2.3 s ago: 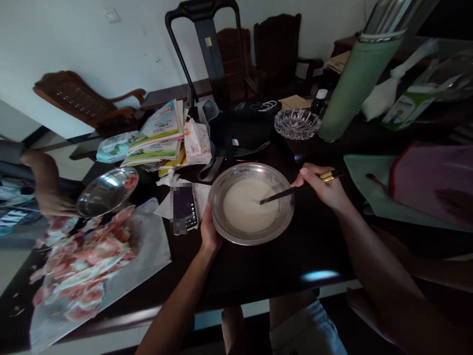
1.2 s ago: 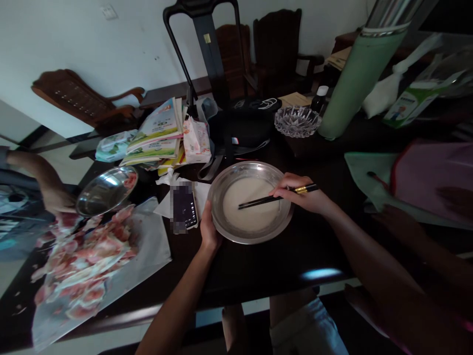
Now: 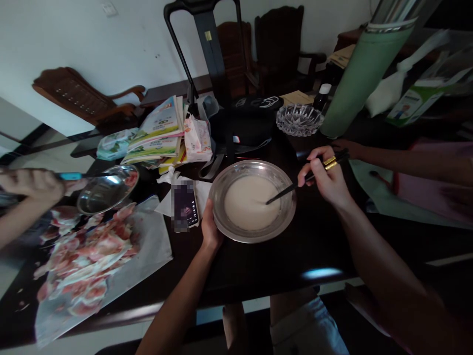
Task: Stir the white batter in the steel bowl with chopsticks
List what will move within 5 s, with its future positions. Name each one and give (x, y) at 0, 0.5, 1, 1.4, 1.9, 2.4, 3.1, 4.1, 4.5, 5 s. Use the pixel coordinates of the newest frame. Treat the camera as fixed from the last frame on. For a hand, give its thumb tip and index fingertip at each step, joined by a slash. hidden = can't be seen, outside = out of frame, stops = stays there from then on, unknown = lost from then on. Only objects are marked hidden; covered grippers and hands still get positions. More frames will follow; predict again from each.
pair of black chopsticks with gold bands: (305, 179) (282, 190) (287, 191) (297, 173) (281, 193) (298, 190) (309, 183) (293, 192) (288, 181) (300, 192)
right hand: (308, 161)/(308, 164) (288, 174)/(286, 188) (299, 167)/(295, 167) (305, 158)/(301, 158) (292, 169)/(286, 181) (312, 155)/(303, 172) (323, 151)/(315, 171) (305, 165)/(297, 180) (299, 168)/(291, 181) (311, 161)/(304, 180)

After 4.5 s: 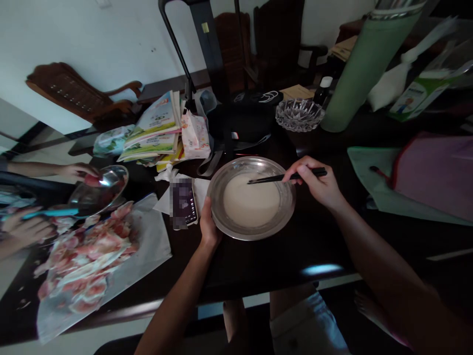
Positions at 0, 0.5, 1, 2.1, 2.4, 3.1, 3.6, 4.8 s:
pair of black chopsticks with gold bands: (287, 177) (299, 188) (283, 182) (294, 178) (306, 182) (291, 176) (284, 190) (280, 182)
right hand: (299, 164)/(290, 177) (311, 157)/(304, 176) (295, 170)/(287, 184) (307, 159)/(297, 174) (321, 150)/(313, 169) (304, 159)/(297, 174) (295, 169)/(289, 184) (290, 173)/(283, 185)

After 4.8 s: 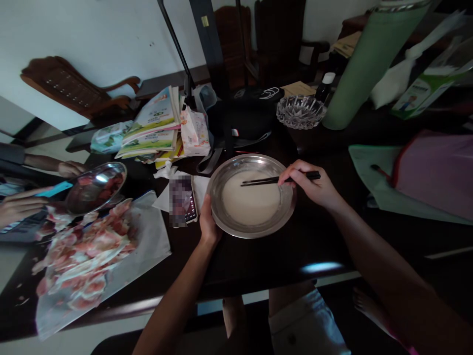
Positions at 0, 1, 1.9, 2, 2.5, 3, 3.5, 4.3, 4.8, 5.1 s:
pair of black chopsticks with gold bands: (281, 179) (288, 176) (290, 176) (305, 173) (278, 190) (318, 176) (280, 184) (278, 188) (311, 182) (276, 188)
right hand: (291, 171)/(284, 183) (300, 163)/(290, 177) (303, 161)/(292, 175) (321, 150)/(308, 167) (290, 174)/(282, 189) (334, 145)/(322, 167) (291, 174)/(281, 186) (289, 177)/(280, 189) (327, 151)/(313, 173) (287, 179)/(280, 193)

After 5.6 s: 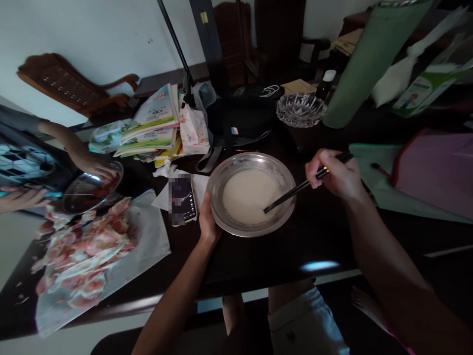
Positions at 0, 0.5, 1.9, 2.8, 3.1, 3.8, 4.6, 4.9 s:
pair of black chopsticks with gold bands: (307, 183) (297, 173) (277, 184) (287, 177) (310, 182) (316, 174) (311, 173) (297, 188)
right hand: (321, 153)/(310, 174) (310, 156)/(298, 174) (287, 173)/(278, 187) (299, 163)/(288, 178) (324, 150)/(312, 173) (329, 145)/(317, 166) (325, 148)/(311, 167) (308, 162)/(299, 181)

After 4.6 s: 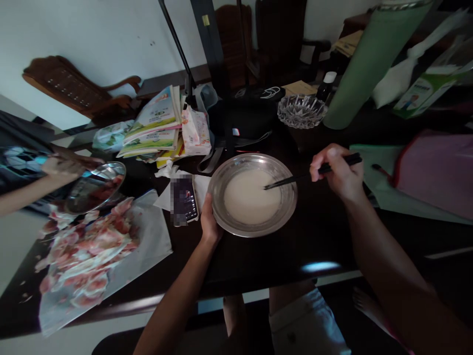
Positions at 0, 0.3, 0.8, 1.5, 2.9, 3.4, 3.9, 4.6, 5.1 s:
pair of black chopsticks with gold bands: (312, 174) (298, 189) (307, 175) (300, 174) (284, 180) (290, 190) (315, 174) (299, 174) (282, 190)
right hand: (325, 149)/(312, 168) (309, 163)/(300, 181) (321, 151)/(309, 170) (311, 157)/(301, 176) (292, 173)/(283, 185) (301, 169)/(292, 187) (329, 149)/(315, 167) (310, 158)/(297, 175) (291, 177)/(282, 190)

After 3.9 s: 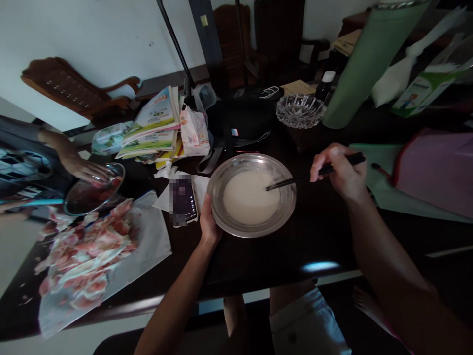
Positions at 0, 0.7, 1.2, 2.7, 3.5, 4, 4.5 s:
pair of black chopsticks with gold bands: (314, 174) (298, 174) (281, 190) (281, 190) (280, 190) (313, 182) (296, 175)
right hand: (327, 148)/(314, 167) (308, 158)/(296, 175) (290, 177)/(281, 191) (291, 177)/(282, 192) (289, 179)/(283, 193) (326, 153)/(317, 176) (305, 160)/(296, 178)

